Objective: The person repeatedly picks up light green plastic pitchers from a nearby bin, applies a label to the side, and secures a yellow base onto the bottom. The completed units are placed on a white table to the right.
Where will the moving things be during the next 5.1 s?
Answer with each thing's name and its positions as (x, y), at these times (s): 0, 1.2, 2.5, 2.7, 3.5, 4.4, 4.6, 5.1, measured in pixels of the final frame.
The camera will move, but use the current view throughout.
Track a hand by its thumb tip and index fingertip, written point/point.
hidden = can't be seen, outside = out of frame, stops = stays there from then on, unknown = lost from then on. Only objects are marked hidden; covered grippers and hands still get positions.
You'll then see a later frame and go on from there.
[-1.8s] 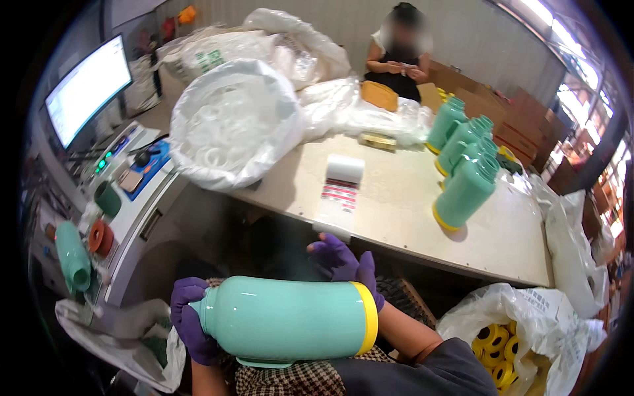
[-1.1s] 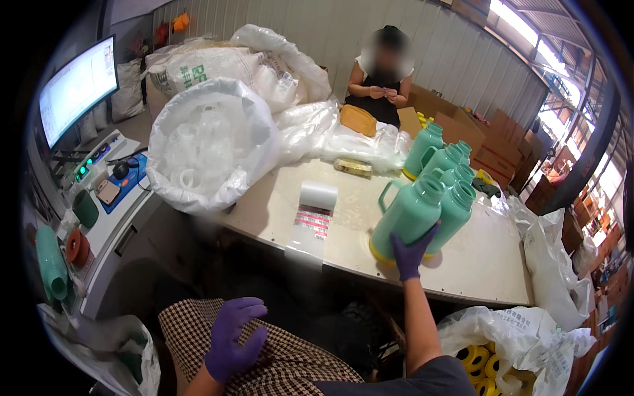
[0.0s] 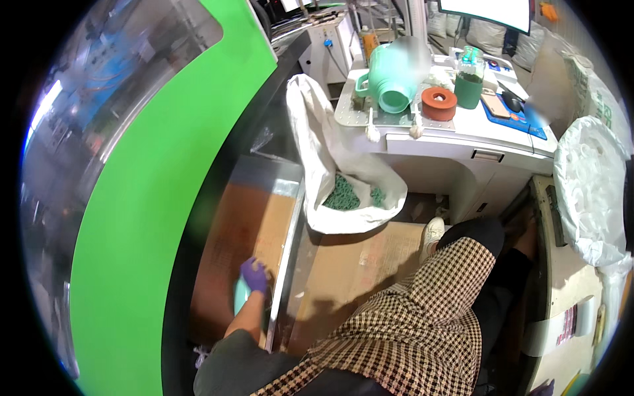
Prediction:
light green pitcher: (243, 294) (268, 239) (451, 252) (452, 258) (401, 283) (404, 271) (406, 264) (431, 264)
left hand: (259, 261)/(257, 258) (277, 246)/(259, 226) (458, 301)/(487, 291) (456, 302)/(484, 290) (399, 295)/(397, 264) (399, 288)/(393, 269) (402, 278)/(399, 239) (419, 279)/(419, 234)
right hand: (550, 378)/(554, 380) (545, 378)/(544, 379) (445, 316)/(443, 301) (453, 305)/(456, 294) (412, 231)/(423, 191) (587, 191)/(587, 198) (585, 195)/(586, 201) (606, 188)/(608, 192)

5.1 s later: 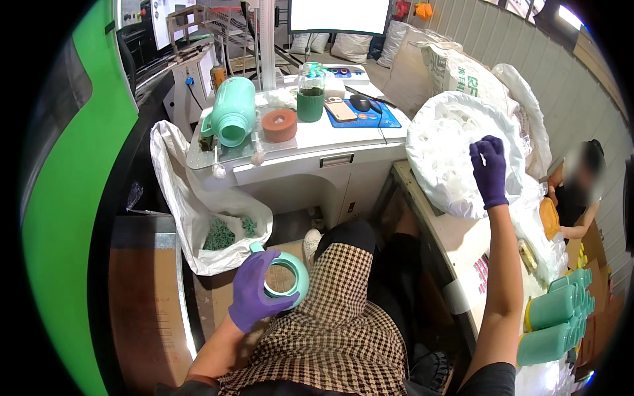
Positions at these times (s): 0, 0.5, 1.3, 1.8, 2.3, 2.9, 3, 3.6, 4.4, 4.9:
light green pitcher: (233, 110) (233, 110) (233, 110) (233, 110) (233, 110) (233, 110) (233, 110) (255, 205) (376, 327) (381, 320)
light green pitcher: (283, 278) (277, 272) (309, 262) (356, 279) (355, 277) (313, 258) (258, 258) (146, 190) (230, 107) (241, 110)
small red and white label: hidden hidden hidden (484, 285) (412, 269) (315, 209) hidden hidden hidden hidden
translucent white plastic ring: (482, 158) (301, 287) (320, 307) hidden hidden hidden hidden hidden hidden hidden
left hand: (296, 293)/(276, 253) (310, 297)/(306, 250) (323, 311)/(333, 289) (330, 345)/(351, 360) (333, 338)/(364, 360) (289, 326)/(297, 307) (229, 306)/(209, 281) (160, 255)/(131, 243) (248, 140)/(234, 115) (357, 341)/(397, 267)
right hand: (473, 148)/(477, 150) (314, 299)/(302, 288) (343, 317)/(342, 303) (480, 289)/(485, 288) (429, 267)/(428, 269) (389, 214)/(401, 204) (353, 207)/(357, 186) (301, 263)/(299, 253) (399, 346)/(416, 334) (377, 332)/(388, 304)

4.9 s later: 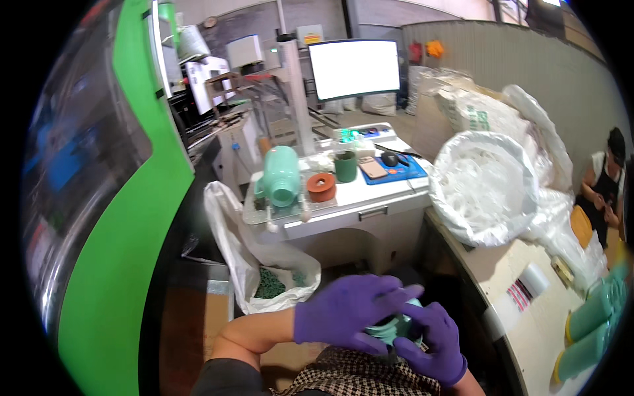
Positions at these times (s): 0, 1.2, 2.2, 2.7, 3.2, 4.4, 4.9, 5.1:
light green pitcher: (394, 327) (422, 315) (431, 336) (426, 323) (413, 338) (572, 318) stops
light green pitcher: hidden hidden hidden (217, 368) (217, 368) (217, 368) (215, 380) (213, 388)
yellow round base: hidden hidden hidden (486, 326) (458, 362) hidden hidden (547, 334)
left hand: (383, 355)/(412, 290) (363, 277)/(370, 265) (376, 303)/(386, 301) (362, 301)/(373, 299) (359, 298)/(367, 296) (288, 342)/(287, 336) (204, 375)/(191, 364) (202, 369)/(196, 360)

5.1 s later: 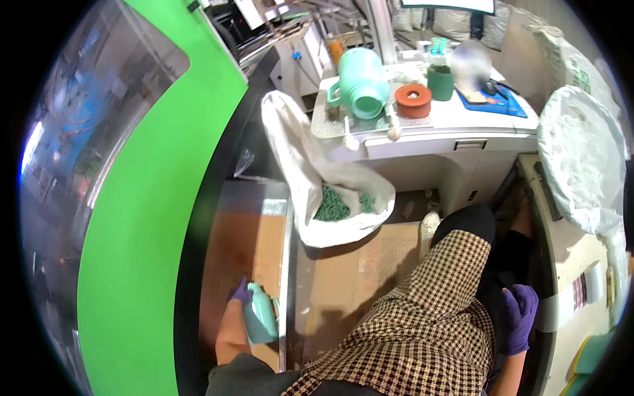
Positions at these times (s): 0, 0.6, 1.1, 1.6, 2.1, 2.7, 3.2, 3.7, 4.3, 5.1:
light green pitcher: (260, 314) (261, 271) (291, 256) (464, 258) (462, 257) (431, 258) (399, 289) (415, 273) (415, 273) (426, 267)
translucent white plastic ring: hidden hidden hidden hidden hidden hidden hidden hidden (476, 282) (429, 296)
green cross-shaped plastic scrap: hidden (249, 260) (292, 249) hidden hidden outside hidden hidden hidden hidden
left hand: (251, 293)/(246, 281) (262, 262)/(242, 255) (301, 262)/(291, 235) (458, 291)/(465, 266) (458, 300)/(477, 280) (439, 281)/(435, 245) (406, 303)/(393, 290) (410, 294)/(395, 287) (415, 287)/(394, 246) (431, 298)/(443, 258)
right hand: (509, 301)/(509, 290) (490, 306)/(490, 295) (491, 313)/(496, 299) (439, 306)/(444, 283) (458, 305)/(457, 294) (519, 394)/(507, 389) (414, 261)/(404, 229) (581, 193)/(581, 183) (466, 302)/(472, 288) (433, 303)/(429, 290)

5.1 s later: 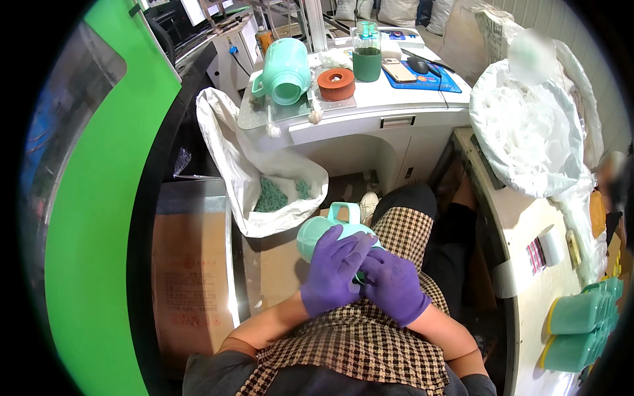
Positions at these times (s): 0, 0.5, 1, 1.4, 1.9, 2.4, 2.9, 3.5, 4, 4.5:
light green pitcher: (285, 70) (285, 70) (285, 70) (285, 70) (285, 70) (285, 70) (296, 66) (437, 255) (433, 313) (433, 303)
light green pitcher: (332, 240) (336, 245) (394, 232) (402, 247) (404, 245) (394, 238) (237, 211) (273, 80) (282, 68) (287, 69)
small red and white label: hidden hidden hidden (533, 257) (455, 233) (407, 197) hidden hidden hidden hidden
left hand: (364, 275)/(366, 232) (372, 274)/(368, 235) (364, 315)/(387, 317) (372, 321)/(388, 332) (370, 311)/(390, 334) (356, 313)/(378, 312) (218, 264)/(209, 248) (293, 130)/(278, 107) (302, 99)/(287, 74) (427, 304)/(473, 239)
right hand: (367, 279)/(358, 267) (367, 293)/(358, 275) (513, 268)/(518, 265) (529, 259)/(534, 259) (468, 231)/(466, 232) (440, 189)/(453, 176) (315, 105)/(301, 93) (487, 287)/(501, 263) (457, 336)/(473, 313) (452, 302)/(464, 278)

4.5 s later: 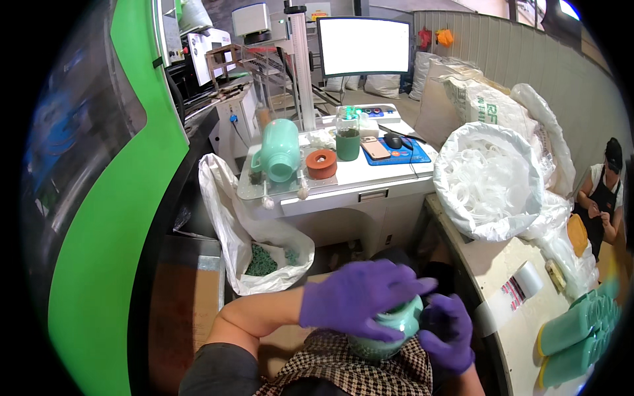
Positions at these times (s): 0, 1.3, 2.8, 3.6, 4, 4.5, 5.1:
light green pitcher: (388, 327) (459, 304) (414, 305) (549, 368) (569, 370) hidden hidden
yellow round base: hidden hidden (466, 308) (510, 371) (538, 378) (551, 386) (551, 386)
small red and white label: hidden (473, 333) hidden hidden hidden (562, 374) (562, 374)
left hand: (392, 336)/(426, 282) (393, 302)/(413, 277) (338, 284)/(347, 281) (438, 337)/(457, 317) (439, 334)/(447, 329) (421, 302)/(420, 304) (422, 299)/(423, 301)
right hand: (420, 337)/(429, 317) (507, 361)/(508, 353) (473, 325)/(474, 298) (517, 376)/(547, 388) unknown

